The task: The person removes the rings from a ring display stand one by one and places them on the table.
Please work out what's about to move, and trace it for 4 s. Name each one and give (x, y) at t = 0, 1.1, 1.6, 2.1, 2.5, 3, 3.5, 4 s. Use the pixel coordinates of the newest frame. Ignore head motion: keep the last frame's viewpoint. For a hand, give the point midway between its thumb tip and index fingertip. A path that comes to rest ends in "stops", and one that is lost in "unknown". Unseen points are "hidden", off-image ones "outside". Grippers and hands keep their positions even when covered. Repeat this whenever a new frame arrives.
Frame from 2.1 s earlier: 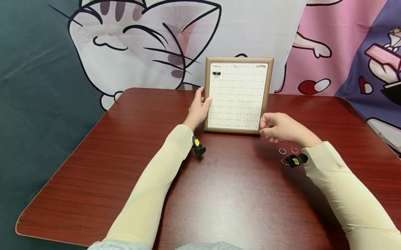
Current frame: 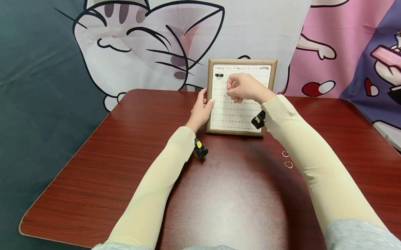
right hand: (229, 91) (222, 77) stops

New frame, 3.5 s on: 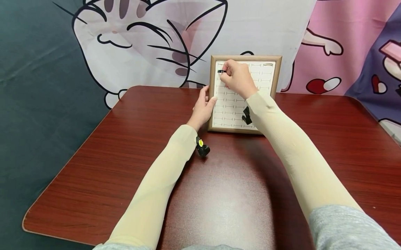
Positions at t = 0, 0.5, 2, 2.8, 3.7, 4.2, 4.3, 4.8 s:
wide black ring: (222, 72) (222, 71) (229, 68) (250, 87) (276, 112) (289, 121) (291, 123) (299, 134)
right hand: (224, 72) (225, 72) (230, 73) (252, 93) (277, 117) (290, 128) (292, 130) (302, 140)

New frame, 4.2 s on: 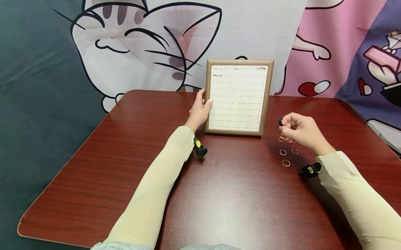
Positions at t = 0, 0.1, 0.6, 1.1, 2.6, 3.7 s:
wide black ring: (281, 122) (283, 124) (291, 134) (292, 143) (293, 155) (296, 160)
right hand: (283, 128) (285, 130) (294, 140) (296, 150) (298, 160) (302, 165)

